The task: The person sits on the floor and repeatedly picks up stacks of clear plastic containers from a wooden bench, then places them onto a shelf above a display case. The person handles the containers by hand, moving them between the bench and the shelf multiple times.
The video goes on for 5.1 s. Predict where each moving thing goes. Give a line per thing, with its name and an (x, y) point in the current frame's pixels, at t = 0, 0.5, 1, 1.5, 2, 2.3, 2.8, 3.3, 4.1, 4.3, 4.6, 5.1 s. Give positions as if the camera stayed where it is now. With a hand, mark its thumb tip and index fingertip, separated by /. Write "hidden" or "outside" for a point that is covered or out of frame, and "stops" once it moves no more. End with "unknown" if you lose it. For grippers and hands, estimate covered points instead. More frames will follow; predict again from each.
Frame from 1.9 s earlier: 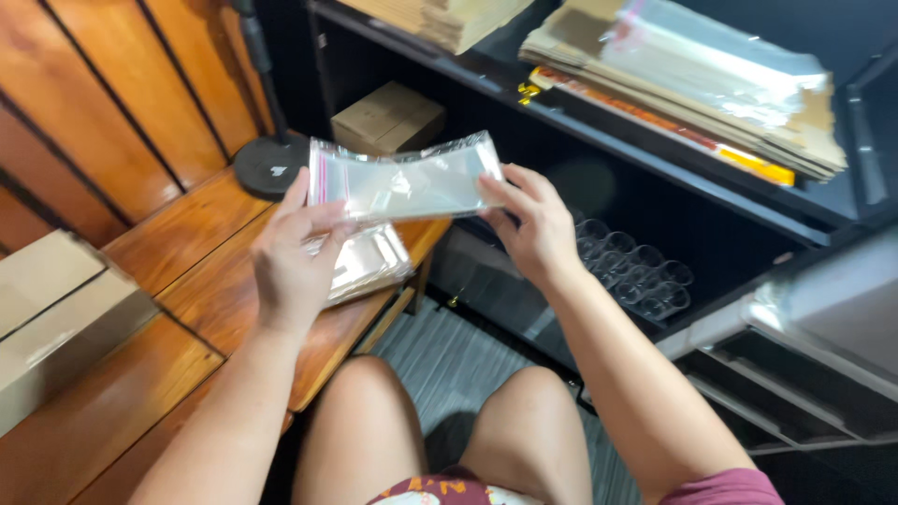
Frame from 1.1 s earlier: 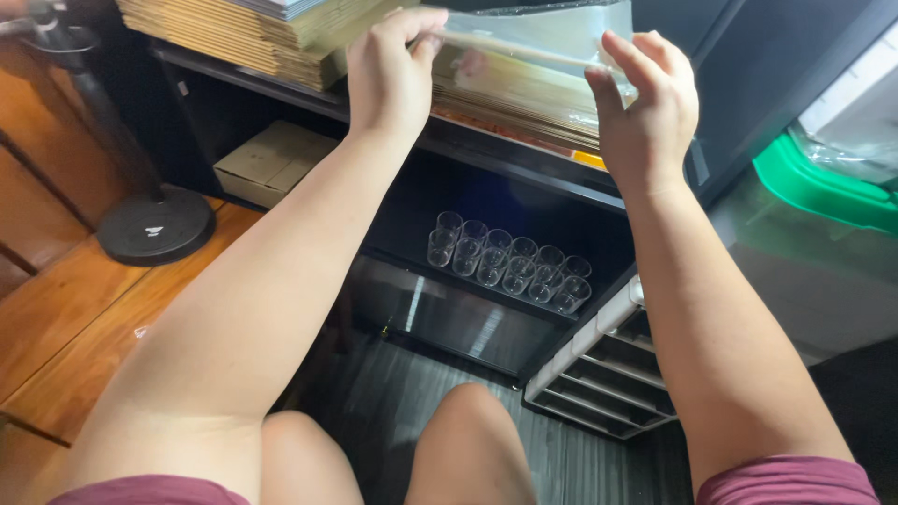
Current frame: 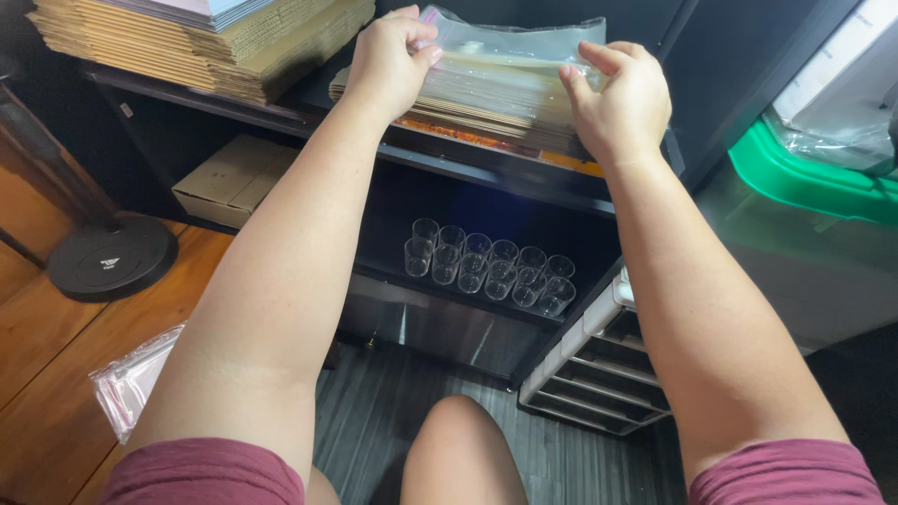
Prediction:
pack of clear plastic bags with pink strip: (514, 45) (510, 55) (506, 64) (483, 86) (483, 86) (483, 86) hidden hidden hidden hidden hidden hidden
pack of clear plastic bags with pink strip: (139, 379) (139, 379) (139, 379) (139, 379) (139, 379) (139, 379) (95, 386) (101, 380) (120, 372) stops
left hand: (434, 51)/(437, 31) (437, 59)/(439, 47) (432, 51)/(428, 17) (332, 258)/(335, 232) (168, 376)/(161, 364) (144, 406)/(129, 392) (178, 407)/(117, 385) (177, 406)/(126, 387) (176, 404)/(132, 384) stops
right hand: (566, 67)/(581, 47) (561, 88)/(575, 69) (556, 99)/(597, 31) (441, 213)/(438, 179) (371, 306)/(361, 286) (326, 316)/(319, 303) (252, 351)/(252, 302) (252, 353)/(255, 313) (257, 350)/(258, 319) stops

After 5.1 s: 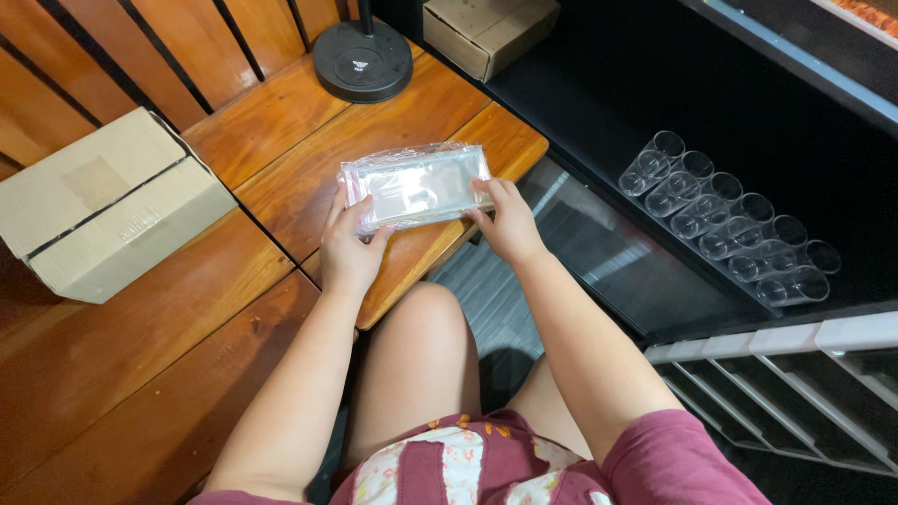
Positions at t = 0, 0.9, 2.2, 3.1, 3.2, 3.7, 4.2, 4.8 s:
pack of clear plastic bags with pink strip: (415, 187) (415, 187) (416, 188) (415, 188) (415, 188) (415, 188) (419, 190) (437, 186)
right hand: (465, 211)/(474, 185) (466, 212)/(475, 187) (466, 210)/(476, 188) (466, 211)/(476, 189) (466, 211)/(476, 188) (469, 213)/(477, 192) (478, 211)/(483, 185) (495, 194)/(503, 170)

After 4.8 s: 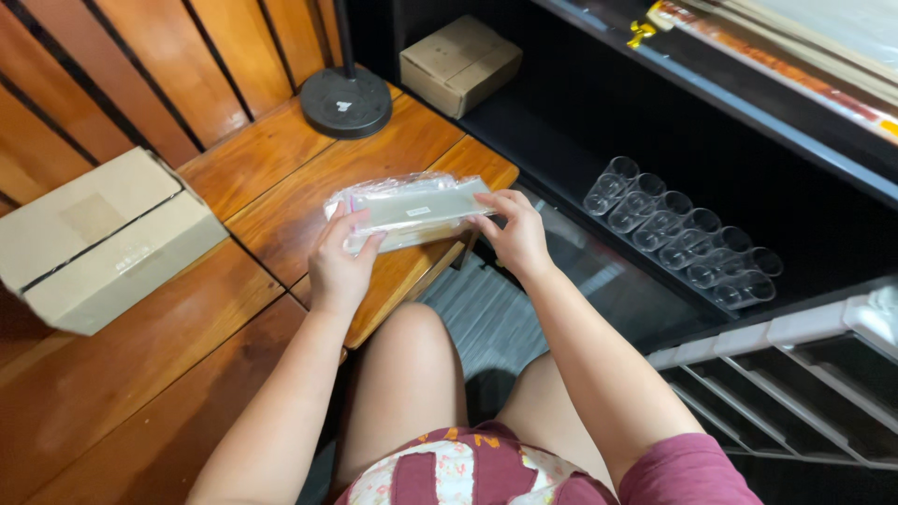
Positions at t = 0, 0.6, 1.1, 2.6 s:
pack of clear plastic bags with pink strip: (417, 209) (599, 62) outside outside
left hand: (383, 237)/(368, 213) (508, 109)/(507, 77) outside outside
right hand: (470, 216)/(477, 195) (679, 100)/(716, 57) outside outside

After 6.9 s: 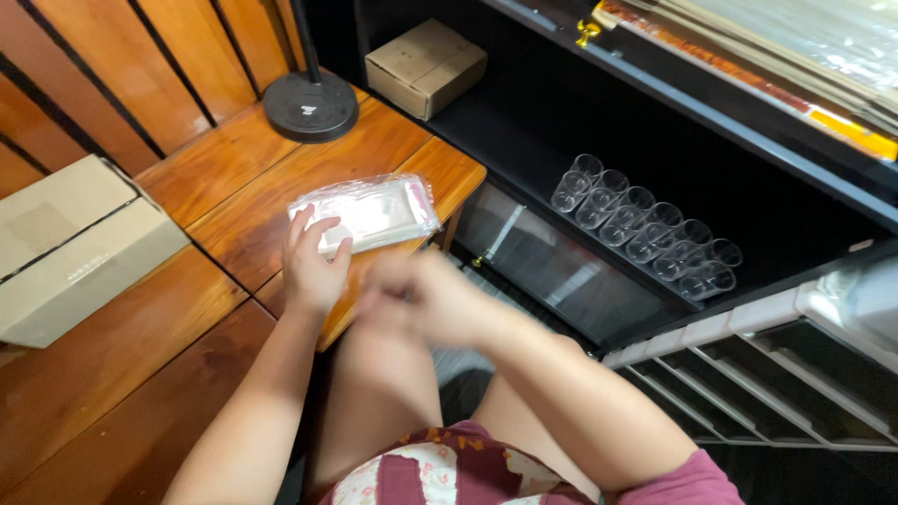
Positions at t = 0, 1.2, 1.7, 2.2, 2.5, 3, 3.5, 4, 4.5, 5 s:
pack of clear plastic bags with pink strip: (365, 213) (365, 213) (362, 211) (363, 212) (363, 212) (362, 213) (362, 213) (363, 212) (365, 204) (391, 130)
left hand: (347, 243)/(336, 224) (341, 251)/(313, 225) (337, 252)/(315, 224) (338, 251)/(316, 225) (338, 252)/(316, 226) (339, 253)/(316, 226) (339, 254)/(317, 226) (338, 252)/(315, 224) (334, 250)/(309, 222) (349, 178)/(320, 146)
right hand: (364, 309)/(364, 311) (408, 232)/(413, 200) (410, 232)/(414, 199) (410, 230)/(416, 204) (409, 230)/(416, 206) (406, 232)/(415, 207) (407, 231)/(416, 209) (409, 231)/(416, 205) (413, 218)/(421, 185) (457, 158)/(475, 116)

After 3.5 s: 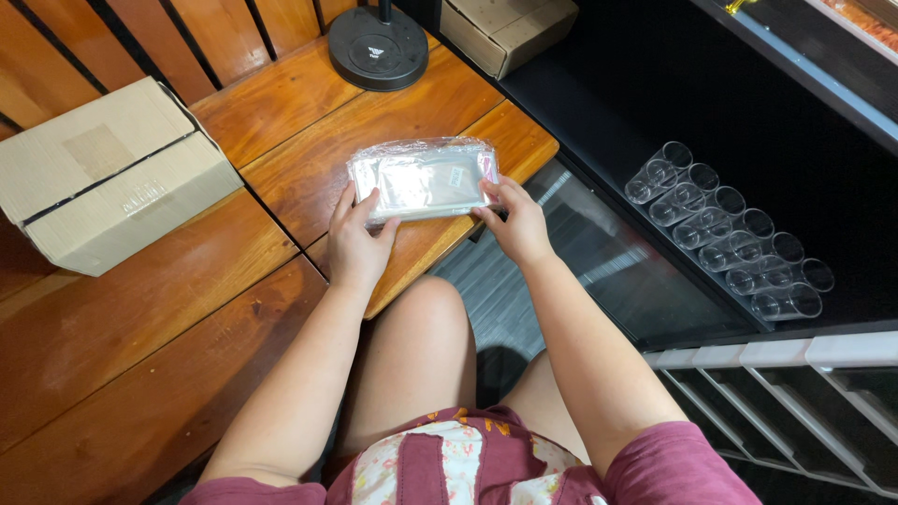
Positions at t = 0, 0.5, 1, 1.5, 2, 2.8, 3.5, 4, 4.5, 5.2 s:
pack of clear plastic bags with pink strip: (422, 181) (423, 180) (429, 172) (484, 97) outside outside outside outside outside outside
left hand: (396, 223)/(376, 190) (395, 221)/(375, 188) (392, 218)/(370, 185) (432, 149)/(407, 109) outside outside outside outside outside (422, 195)/(425, 178)
right hand: (470, 208)/(482, 185) (471, 208)/(483, 180) (481, 196)/(495, 161) (555, 141)/(588, 94) outside outside outside outside outside (655, 163)/(661, 142)

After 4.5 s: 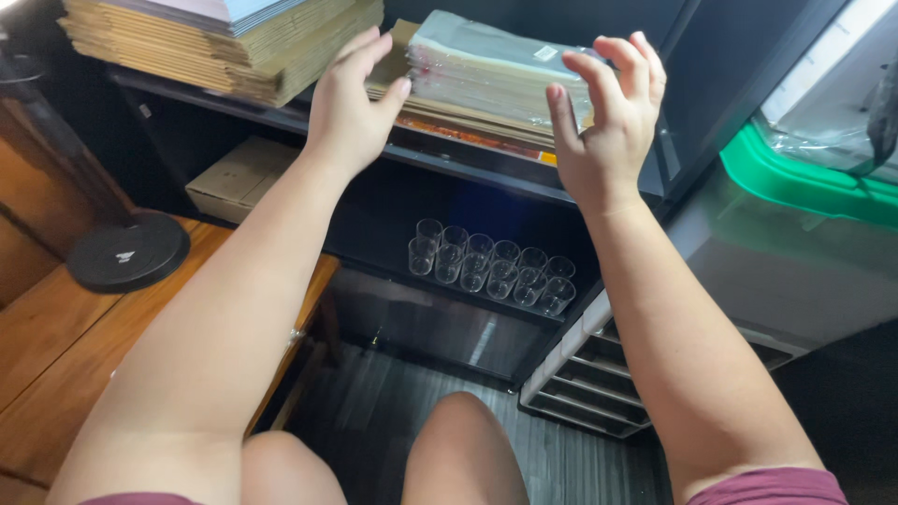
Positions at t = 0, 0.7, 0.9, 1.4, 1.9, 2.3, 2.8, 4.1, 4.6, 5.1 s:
left hand: (402, 84)/(389, 37) (183, 367)/(178, 350) (161, 398)/(154, 387) (190, 397)/(141, 377) (197, 397)/(146, 379) (189, 399)/(145, 378) stops
right hand: (557, 85)/(568, 62) (342, 260)/(331, 247) (307, 286)/(298, 279) (264, 347)/(261, 309) (259, 356)/(262, 309) (263, 356)/(265, 312) (260, 359)/(266, 320) stops

